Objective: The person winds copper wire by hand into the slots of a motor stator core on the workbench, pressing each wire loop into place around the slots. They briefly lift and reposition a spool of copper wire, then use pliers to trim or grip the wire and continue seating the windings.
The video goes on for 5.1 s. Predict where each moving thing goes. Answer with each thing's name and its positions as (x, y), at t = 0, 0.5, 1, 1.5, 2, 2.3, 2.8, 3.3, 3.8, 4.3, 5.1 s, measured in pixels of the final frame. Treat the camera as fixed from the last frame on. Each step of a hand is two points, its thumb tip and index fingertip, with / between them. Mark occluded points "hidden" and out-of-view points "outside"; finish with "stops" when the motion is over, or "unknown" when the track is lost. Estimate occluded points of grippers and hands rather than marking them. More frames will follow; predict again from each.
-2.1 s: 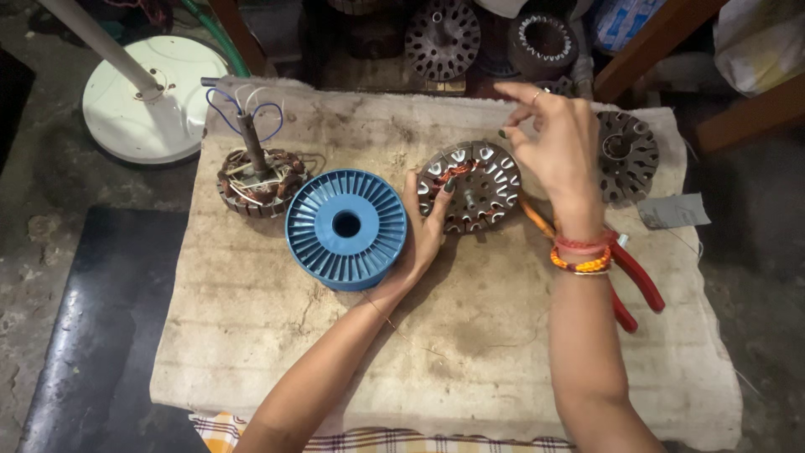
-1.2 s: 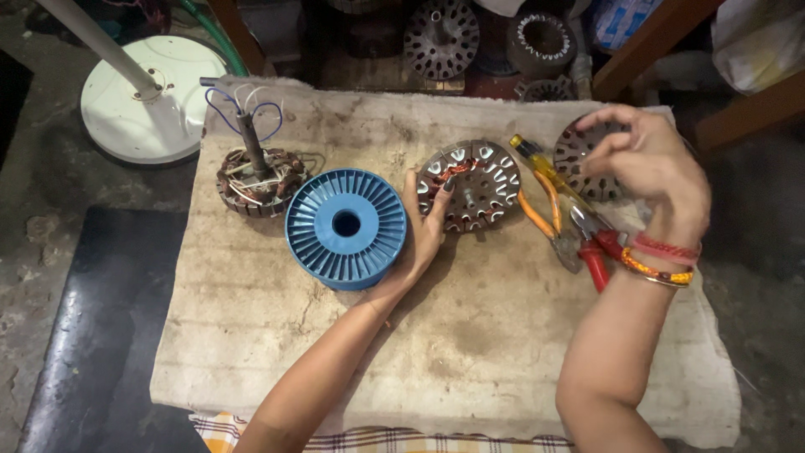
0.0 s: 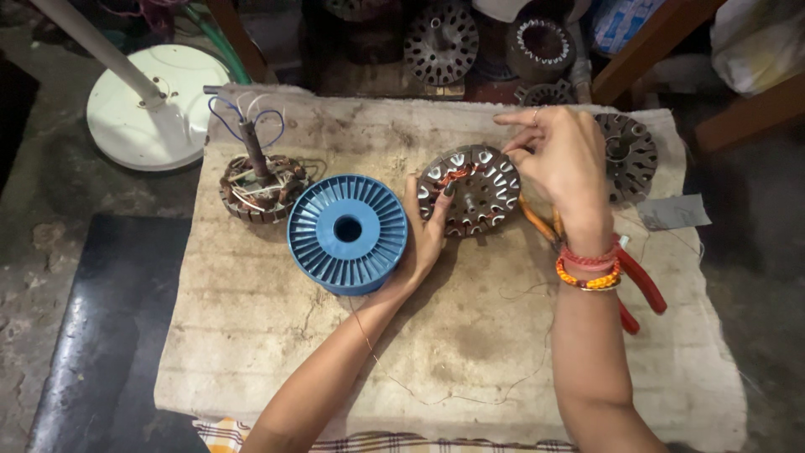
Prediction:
thin copper wire strand: (506, 152) (474, 130) (462, 131) (494, 167) (559, 178) (493, 188) (502, 168) (500, 160) (499, 151) (508, 141) (508, 151)
left hand: (447, 190)/(431, 176) (448, 190)/(433, 177) (449, 189)/(431, 175) (448, 192)/(433, 181) (448, 186)/(412, 168) (447, 191)/(433, 180) (447, 189)/(423, 172) (449, 189)/(436, 173) (447, 189)/(419, 171) (448, 189)/(432, 173) (449, 189)/(430, 173)
right hand: (507, 150)/(500, 115) (484, 126)/(472, 91) (471, 129)/(463, 87) (504, 169)/(483, 127) (581, 164)/(579, 129) (494, 188)/(488, 128) (502, 161)/(493, 106) (512, 154)/(491, 110) (510, 148)/(489, 108) (515, 139)/(499, 95) (509, 154)/(505, 106)

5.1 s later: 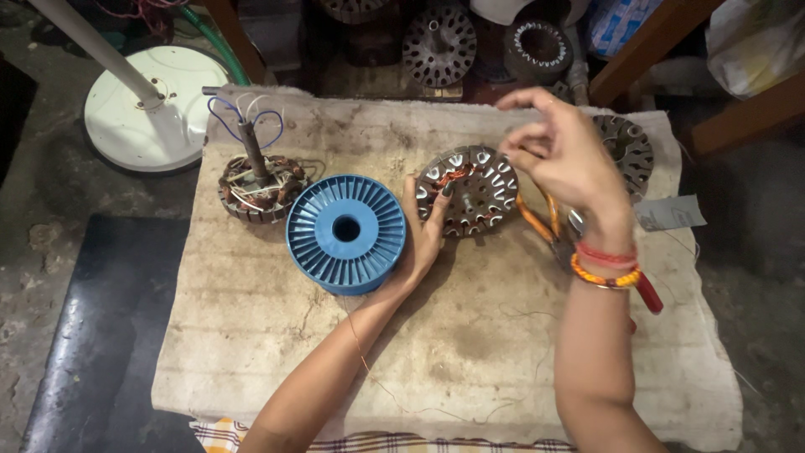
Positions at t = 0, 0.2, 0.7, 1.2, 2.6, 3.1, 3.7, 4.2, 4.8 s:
thin copper wire strand: (504, 152) (560, 182) (501, 174) (506, 160) (516, 144) (572, 179) (495, 175) (502, 148) (468, 131)
right hand: (506, 155)/(501, 108) (574, 182)/(559, 143) (497, 180)/(507, 125) (512, 158)/(501, 111) (528, 140)/(528, 87) (596, 170)/(592, 129) (495, 170)/(491, 114) (505, 146)/(497, 107) (474, 127)/(471, 86)

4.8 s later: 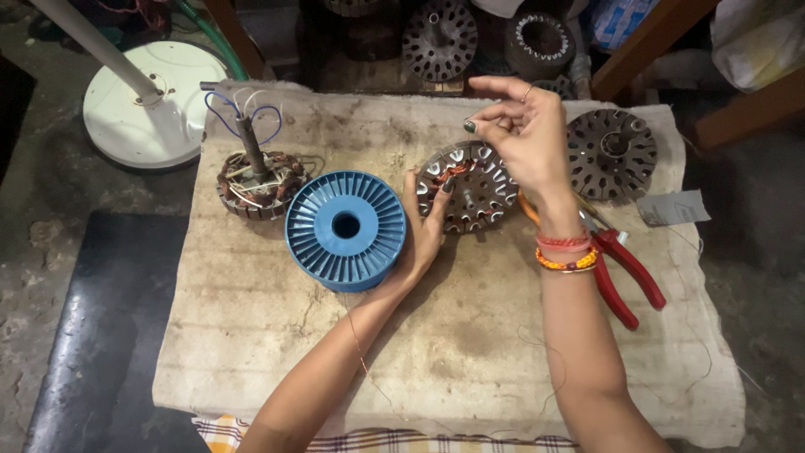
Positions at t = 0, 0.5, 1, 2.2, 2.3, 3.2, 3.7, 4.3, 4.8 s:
thin copper wire strand: (469, 126) (518, 168) (529, 164) (506, 143) (505, 140) (499, 151) (549, 170) (508, 171) (506, 154)
right hand: (475, 122)/(472, 80) (519, 172)/(506, 134) (538, 166)/(541, 124) (513, 145)/(503, 94) (517, 139)/(500, 92) (500, 156)/(491, 95) (559, 169)/(572, 117) (506, 174)/(516, 111) (510, 155)/(502, 104)

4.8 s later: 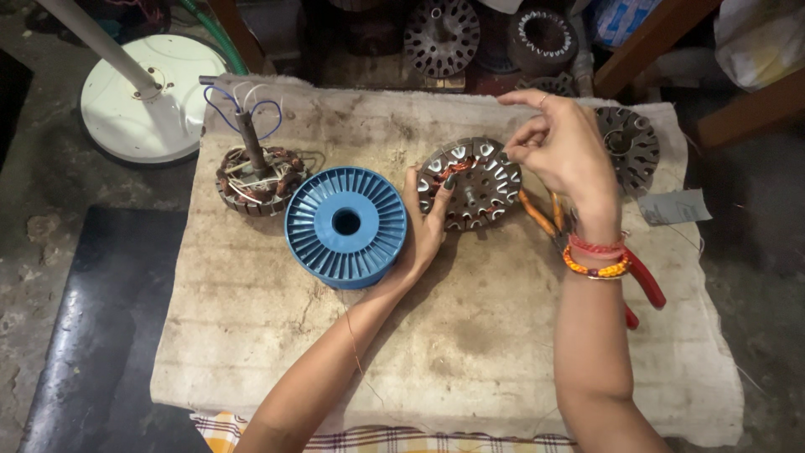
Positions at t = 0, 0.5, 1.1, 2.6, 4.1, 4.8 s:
thin copper wire strand: (507, 151) (496, 117) (477, 130) (509, 165) (520, 172) (516, 165)
right hand: (511, 153)/(504, 101) (509, 114)/(502, 67) (483, 132)/(479, 81) (513, 169)/(523, 103) (532, 177)/(514, 131) (518, 171)/(510, 106)

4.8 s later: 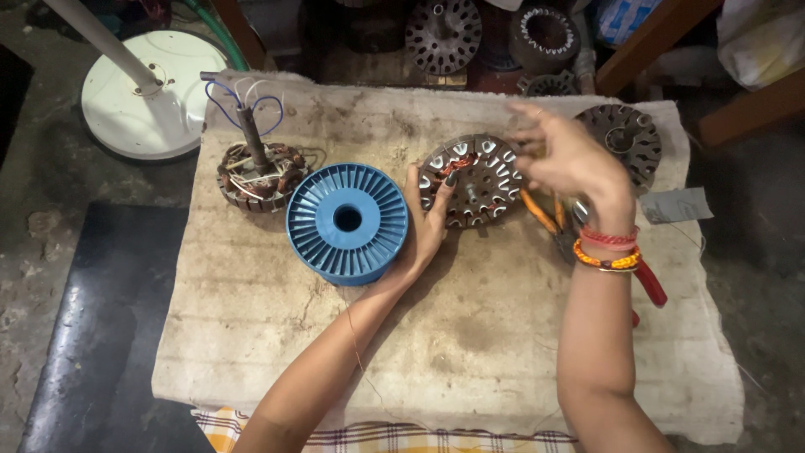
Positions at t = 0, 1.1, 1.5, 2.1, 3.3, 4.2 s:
thin copper wire strand: (517, 162) (507, 127) (474, 126) (563, 155) (507, 141) (473, 120)
right hand: (519, 169)/(512, 104) (522, 129)/(507, 82) (479, 129)/(475, 71) (580, 155)/(578, 126) (508, 140)/(499, 93) (475, 114)/(468, 74)

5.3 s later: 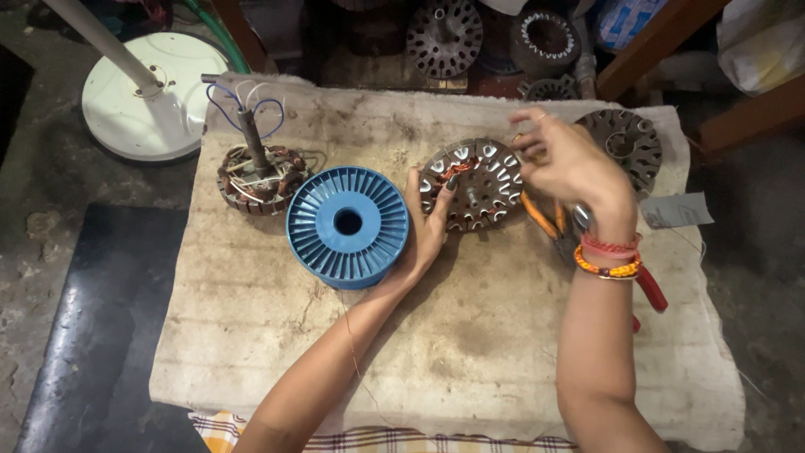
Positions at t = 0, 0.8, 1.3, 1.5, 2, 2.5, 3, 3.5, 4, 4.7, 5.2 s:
thin copper wire strand: (521, 172) (506, 144) (509, 133) (496, 120) (474, 121) (500, 144) (563, 166) (501, 169) (513, 149) (514, 131) (482, 122)
right hand: (523, 174)/(510, 121) (514, 144)/(501, 106) (516, 131)/(502, 90) (504, 115)/(494, 79) (479, 113)/(472, 76) (508, 144)/(497, 98) (583, 150)/(570, 118) (500, 175)/(502, 111) (515, 146)/(516, 95) (531, 129)/(520, 85) (490, 120)/(490, 68)

